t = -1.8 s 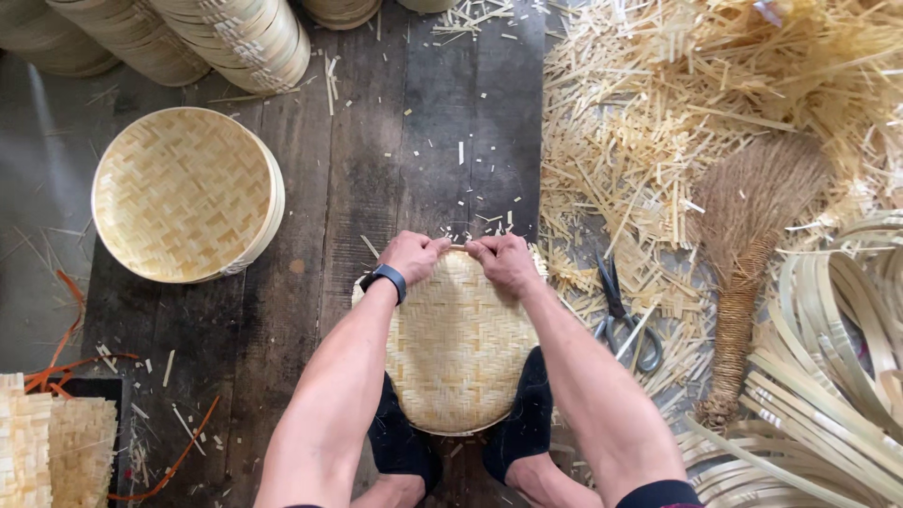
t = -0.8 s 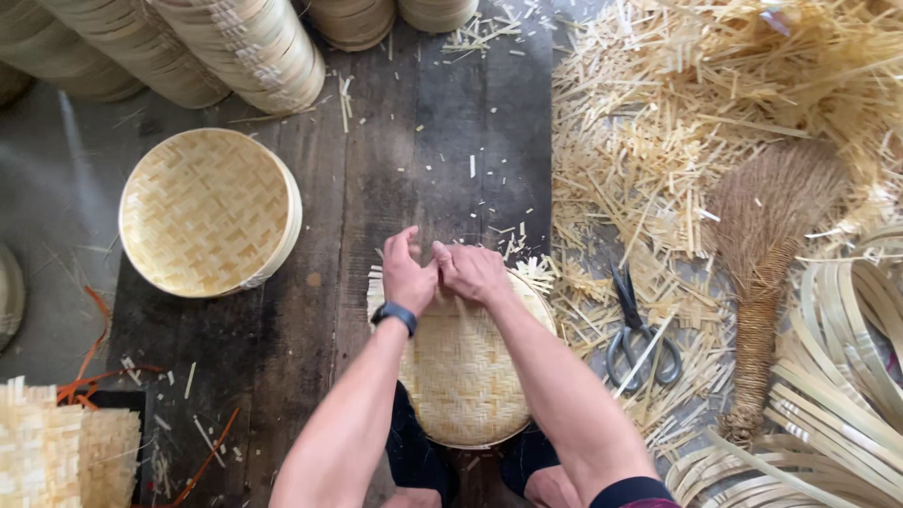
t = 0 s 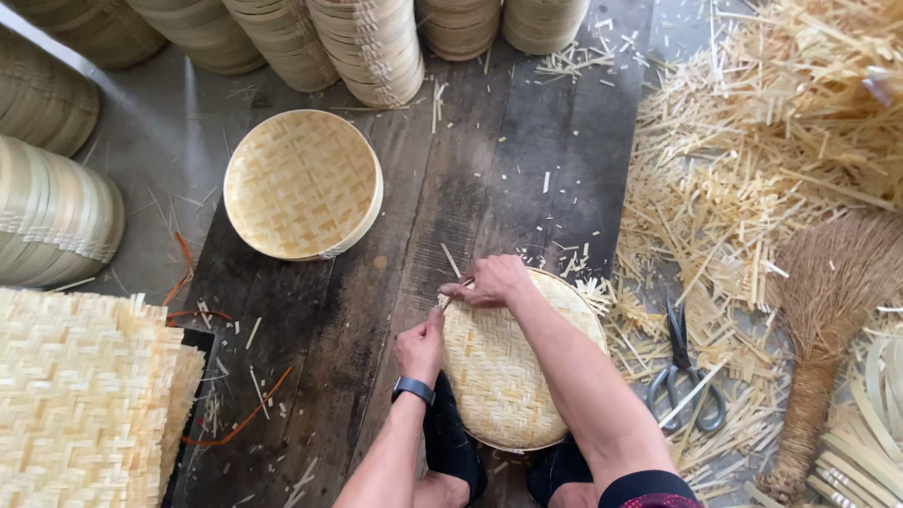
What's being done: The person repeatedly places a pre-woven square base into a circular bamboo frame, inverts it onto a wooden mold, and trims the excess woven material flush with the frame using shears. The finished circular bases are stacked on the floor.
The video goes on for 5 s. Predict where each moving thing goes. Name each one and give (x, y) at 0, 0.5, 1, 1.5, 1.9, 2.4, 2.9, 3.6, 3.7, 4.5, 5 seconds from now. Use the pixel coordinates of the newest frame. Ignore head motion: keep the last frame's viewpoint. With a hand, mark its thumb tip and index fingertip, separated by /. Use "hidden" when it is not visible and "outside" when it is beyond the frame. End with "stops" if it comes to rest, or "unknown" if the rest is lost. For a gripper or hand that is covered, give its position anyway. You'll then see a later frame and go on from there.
round woven bamboo tray: (516, 360) (520, 357) (515, 362) (487, 315) (487, 315) (519, 378) (533, 363) (538, 383) (542, 384) (539, 388) (534, 385)
round wooden mold: hidden hidden hidden hidden hidden hidden (532, 365) (538, 384) stops
large metal shears: (683, 373) (683, 373) (683, 373) (683, 373) (683, 373) (683, 373) (683, 373) (683, 373) (683, 373) (683, 371) (642, 403)
left hand: (441, 308)/(436, 328) (434, 297)/(437, 319) (323, 210)/(341, 210) (372, 261)/(376, 273) (406, 305)/(399, 319) (426, 338)/(439, 350) (429, 322)/(457, 320) (496, 414)/(514, 392) (491, 422)/(517, 398) (597, 375)/(543, 321) (600, 397)/(556, 333)
right hand: (445, 289)/(471, 283) (441, 288)/(468, 280) (439, 290)/(464, 286) (512, 276)/(520, 269) (662, 384)/(684, 381) (608, 371)/(581, 370) (653, 350)/(622, 336) (547, 362)/(545, 316) (563, 371)/(574, 323) (665, 409)/(684, 410) (629, 417)/(661, 413)

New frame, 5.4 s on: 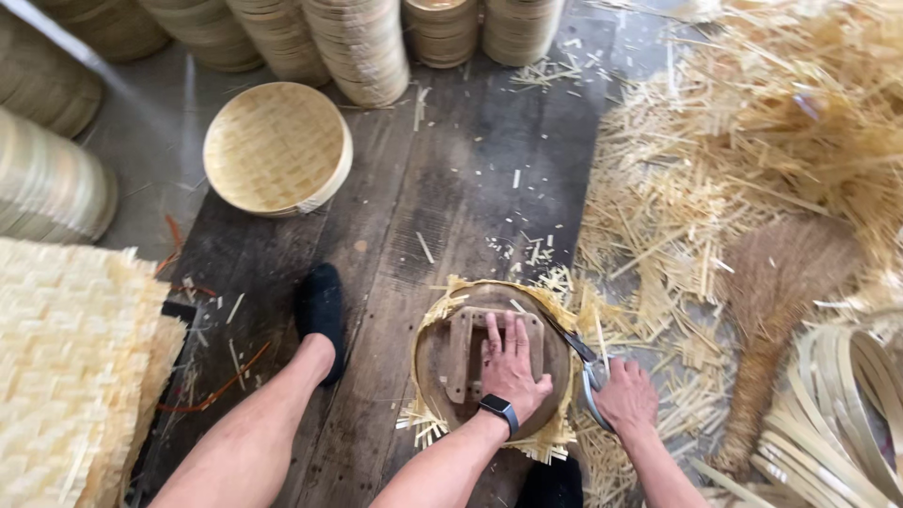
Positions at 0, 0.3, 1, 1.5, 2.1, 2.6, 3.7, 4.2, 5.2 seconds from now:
large metal shears: (587, 360) (597, 370) (567, 342) (575, 361) (596, 356) (597, 359) (585, 351) (574, 337) (587, 355)
left hand: (549, 378)/(516, 315) (530, 399)/(522, 331) (500, 410)/(530, 352) (550, 366)/(503, 331) (533, 392)/(507, 341) (523, 412)/(514, 349) (480, 426)/(509, 377) (541, 377)/(500, 320) (503, 410)/(506, 346)
right hand: (584, 374)/(614, 365) (597, 380)/(623, 374) (579, 359)/(588, 338) (583, 382)/(592, 369) (610, 365)/(620, 366) (592, 362)/(618, 357) (611, 346)/(609, 339) (597, 340)/(599, 336) (611, 362)/(616, 357)

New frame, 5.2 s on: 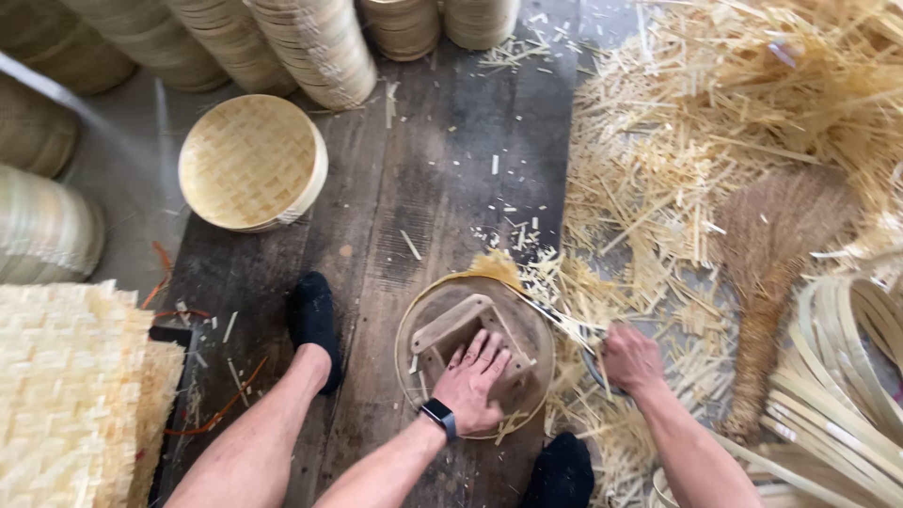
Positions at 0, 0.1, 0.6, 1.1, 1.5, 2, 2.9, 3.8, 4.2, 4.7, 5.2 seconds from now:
round wooden mold: (476, 356) (479, 362) (475, 361) (481, 367) (475, 363) (474, 358) (476, 359) (478, 352) (478, 352) (477, 349) (485, 340)
large metal shears: (581, 339) (580, 349) (582, 343) (574, 334) (572, 333) (572, 321) (571, 342) (641, 320) stops
left hand: (498, 405)/(495, 340) (520, 381)/(478, 336) (527, 389)/(484, 339) (519, 417)/(494, 351) (500, 424)/(492, 351) (485, 424)/(494, 354) (493, 425)/(498, 355) (507, 280)/(500, 273) (446, 287)/(435, 285) (412, 324)/(403, 335) (439, 392)/(436, 395)
right hand: (606, 344)/(611, 338) (599, 351)/(609, 334) (590, 353)/(608, 341) (572, 353)/(598, 340) (577, 356)/(595, 332) (578, 345)/(606, 320) (592, 354)/(606, 362) (547, 337)/(551, 342) (623, 299)/(621, 300) (546, 386)/(551, 379) (554, 377)/(553, 374)

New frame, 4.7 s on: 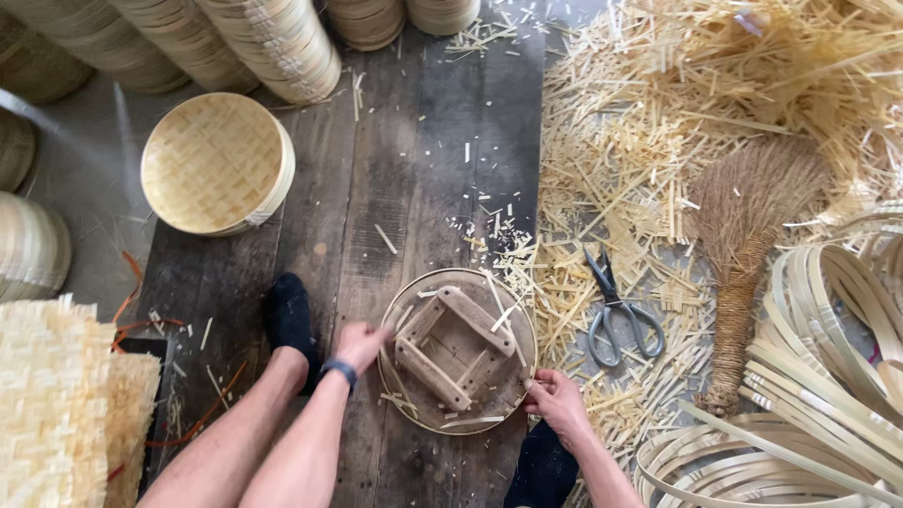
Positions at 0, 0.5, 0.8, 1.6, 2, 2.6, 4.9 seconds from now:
round woven bamboo tray: (459, 351) (465, 340) (467, 341) (479, 311) (490, 312) (436, 309) (192, 165)
round wooden mold: (457, 350) (465, 340) (465, 339) (501, 349) (546, 388) (511, 370) (456, 350)
left hand: (391, 329)/(383, 341) (422, 395)/(420, 399) (434, 405)/(432, 410) (448, 384)/(432, 340) (451, 361)/(441, 313) (347, 267)/(363, 278) (241, 236)/(216, 209)
right hand: (528, 381)/(533, 373) (535, 372)/(534, 368) (536, 369)/(540, 371) (511, 338)/(486, 316) (635, 391)/(595, 338) (577, 373)/(537, 363) (528, 365)/(518, 379)

